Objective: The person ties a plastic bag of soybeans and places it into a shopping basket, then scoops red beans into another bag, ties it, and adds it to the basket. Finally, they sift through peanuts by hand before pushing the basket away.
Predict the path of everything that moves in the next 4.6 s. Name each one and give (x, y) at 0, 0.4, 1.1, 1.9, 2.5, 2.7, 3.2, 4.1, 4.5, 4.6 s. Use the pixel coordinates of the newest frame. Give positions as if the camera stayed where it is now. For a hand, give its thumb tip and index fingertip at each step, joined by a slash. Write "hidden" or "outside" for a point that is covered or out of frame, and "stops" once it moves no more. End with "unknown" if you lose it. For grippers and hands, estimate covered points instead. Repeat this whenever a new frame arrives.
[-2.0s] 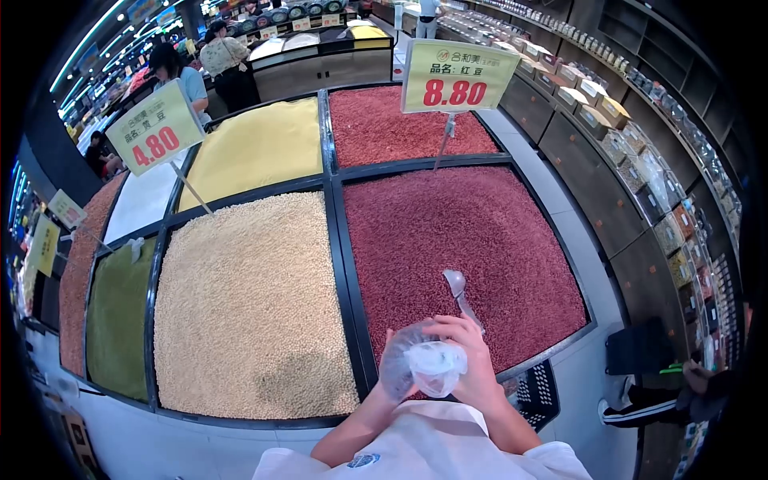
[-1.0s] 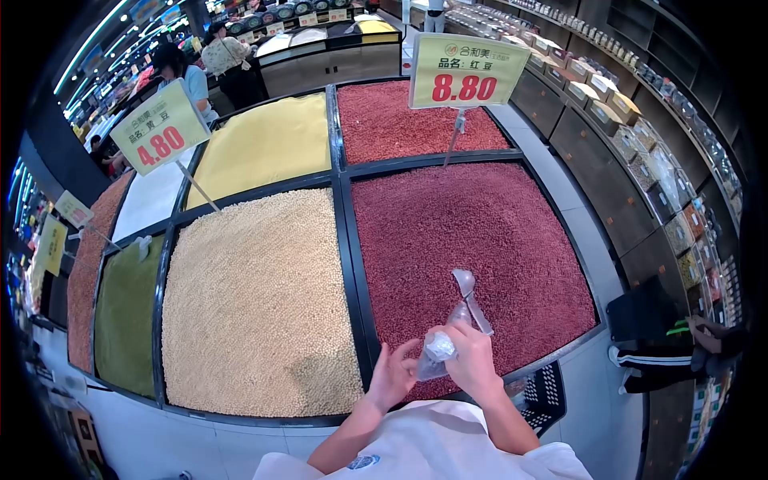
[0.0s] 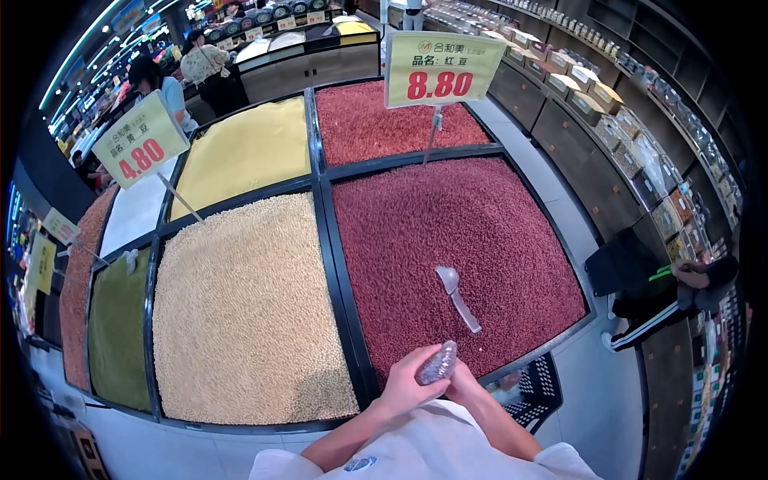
clear plastic bag of red beans: (437, 364) (453, 393) (405, 376) (470, 425) (533, 429) (525, 429) (508, 415) stops
black shopping basket with red handle: (529, 389) (529, 389) (529, 389) (529, 389) (545, 402) (547, 403) (540, 408) (545, 409) stops
left hand: (448, 383)/(440, 347) (447, 413)/(469, 381) (442, 399)/(445, 356) (507, 446)/(528, 406) (503, 440)/(503, 438) (504, 440)/(504, 439) (498, 446)/(499, 444) (503, 446)/(506, 444) stops
right hand: (438, 354)/(425, 355) (449, 364)/(430, 366) (473, 383)/(464, 362) (515, 423)/(506, 400) (580, 427)/(579, 422) (574, 427)/(572, 423) (516, 440)/(512, 434) (504, 459)/(502, 455) stops

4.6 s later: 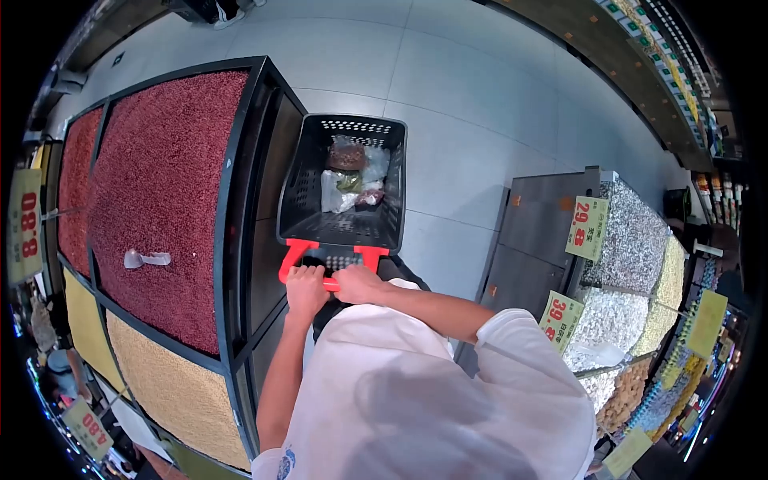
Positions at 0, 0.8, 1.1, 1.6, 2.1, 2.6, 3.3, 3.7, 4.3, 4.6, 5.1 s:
black shopping basket with red handle: (346, 181) (354, 175) (377, 165) (432, 154) (498, 127) (545, 99) (596, 125) (621, 135) (637, 117) (634, 92) (619, 61)
left hand: (321, 282)/(320, 279) (298, 268)/(295, 260) (289, 227)/(289, 220) (333, 172)/(340, 162) (441, 144)/(441, 140) (510, 116)/(512, 109) (573, 104)/(574, 102) (609, 124)/(608, 123) (636, 136)/(634, 135) (644, 120)/(642, 122) (646, 98)/(644, 98)
right hand: (341, 292)/(341, 286) (307, 277)/(314, 273) (292, 243)/(302, 241) (334, 184)/(342, 188) (440, 164)/(442, 166) (514, 127)/(515, 133) (577, 113)/(573, 117) (614, 138)/(611, 137) (644, 144)/(645, 145) (649, 127)/(648, 126) (649, 98)/(647, 95)

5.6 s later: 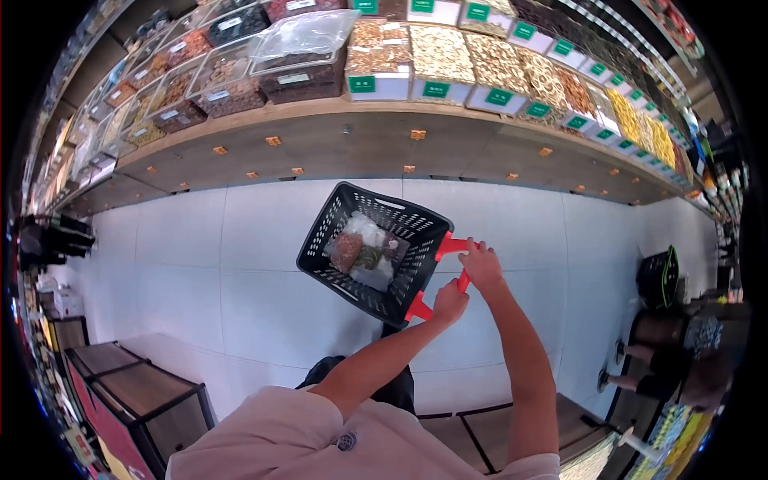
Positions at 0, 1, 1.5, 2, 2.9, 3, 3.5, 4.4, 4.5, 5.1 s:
black shopping basket with red handle: (374, 252) (183, 255) (142, 291) (108, 322) (90, 352) (88, 352) (77, 336) (62, 307) (62, 308) (67, 325)
left hand: (464, 294)/(461, 288) (220, 248)/(222, 246) (163, 280)/(161, 281) (122, 312)/(124, 314) (99, 353)/(101, 353) (96, 354)/(98, 353) (87, 353)/(89, 354) (65, 304)/(66, 305) (64, 300)/(65, 300) (57, 295)/(59, 295)
right hand: (471, 264)/(467, 258) (219, 227)/(217, 226) (158, 256)/(158, 255) (115, 290)/(117, 288) (92, 335)/(94, 331) (92, 337)/(94, 333) (84, 343)/(85, 338) (65, 291)/(66, 289) (62, 287)/(64, 286) (56, 291)/(57, 291)

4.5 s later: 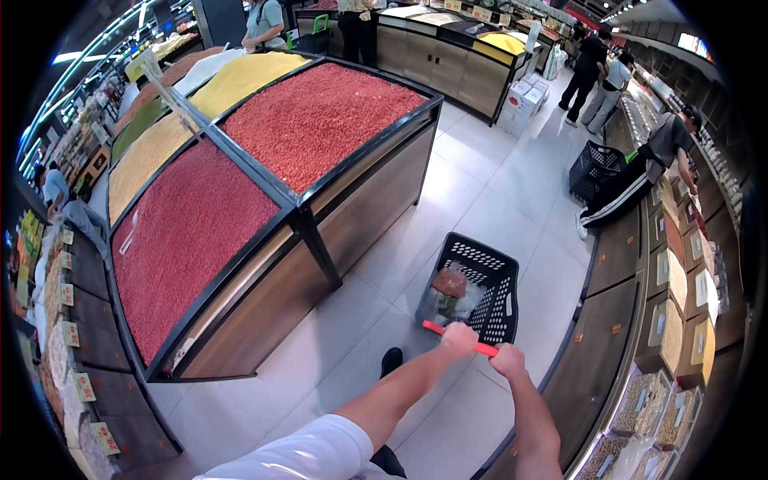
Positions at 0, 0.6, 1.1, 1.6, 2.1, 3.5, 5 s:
black shopping basket with red handle: (470, 292) (449, 223) (428, 225) (416, 226) (362, 262) (191, 424) (106, 374)
left hand: (466, 345)/(463, 344) (516, 266)/(512, 265) (516, 227)/(512, 231) (489, 218)/(489, 220) (427, 235)/(427, 237) (217, 418)/(216, 424) (118, 415)/(117, 419)
right hand: (494, 355)/(494, 353) (529, 247)/(529, 247) (500, 191)/(499, 191) (467, 186)/(464, 187) (392, 215)/(389, 216) (213, 404)/(213, 400) (109, 324)/(112, 320)

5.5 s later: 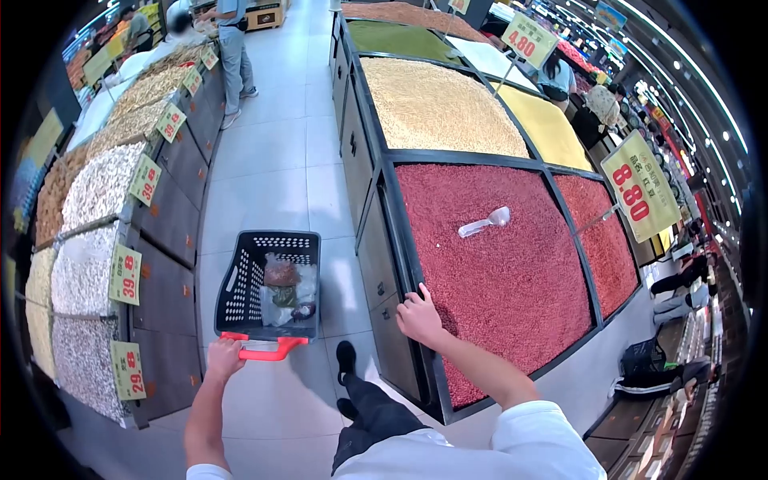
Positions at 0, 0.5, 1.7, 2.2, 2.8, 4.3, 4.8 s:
black shopping basket with red handle: (270, 286) (283, 239) (303, 154) (310, 126) (318, 114) (330, 115) (334, 117)
left hand: (242, 351)/(236, 353) (239, 304)/(232, 305) (275, 202)/(270, 202) (299, 164)/(293, 164) (302, 143)/(297, 144) (321, 141)/(315, 142) (316, 144)/(310, 146)
right hand: (399, 316)/(405, 313) (403, 319)/(405, 310) (368, 149)/(371, 149) stops

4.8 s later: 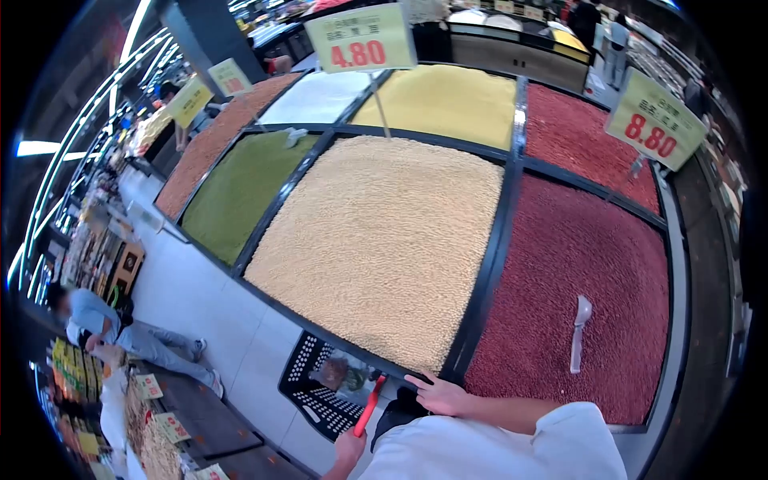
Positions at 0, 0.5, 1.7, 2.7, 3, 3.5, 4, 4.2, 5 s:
black shopping basket with red handle: (330, 384) (332, 390) (361, 423) outside outside outside outside outside outside
left hand: (364, 431)/(359, 433) (375, 428)/(370, 430) (404, 464)/(394, 468) outside outside outside outside outside outside
right hand: (428, 405)/(430, 400) (425, 404)/(426, 399) (431, 407)/(428, 399) (603, 453)/(602, 447) (627, 448)/(626, 443) stops

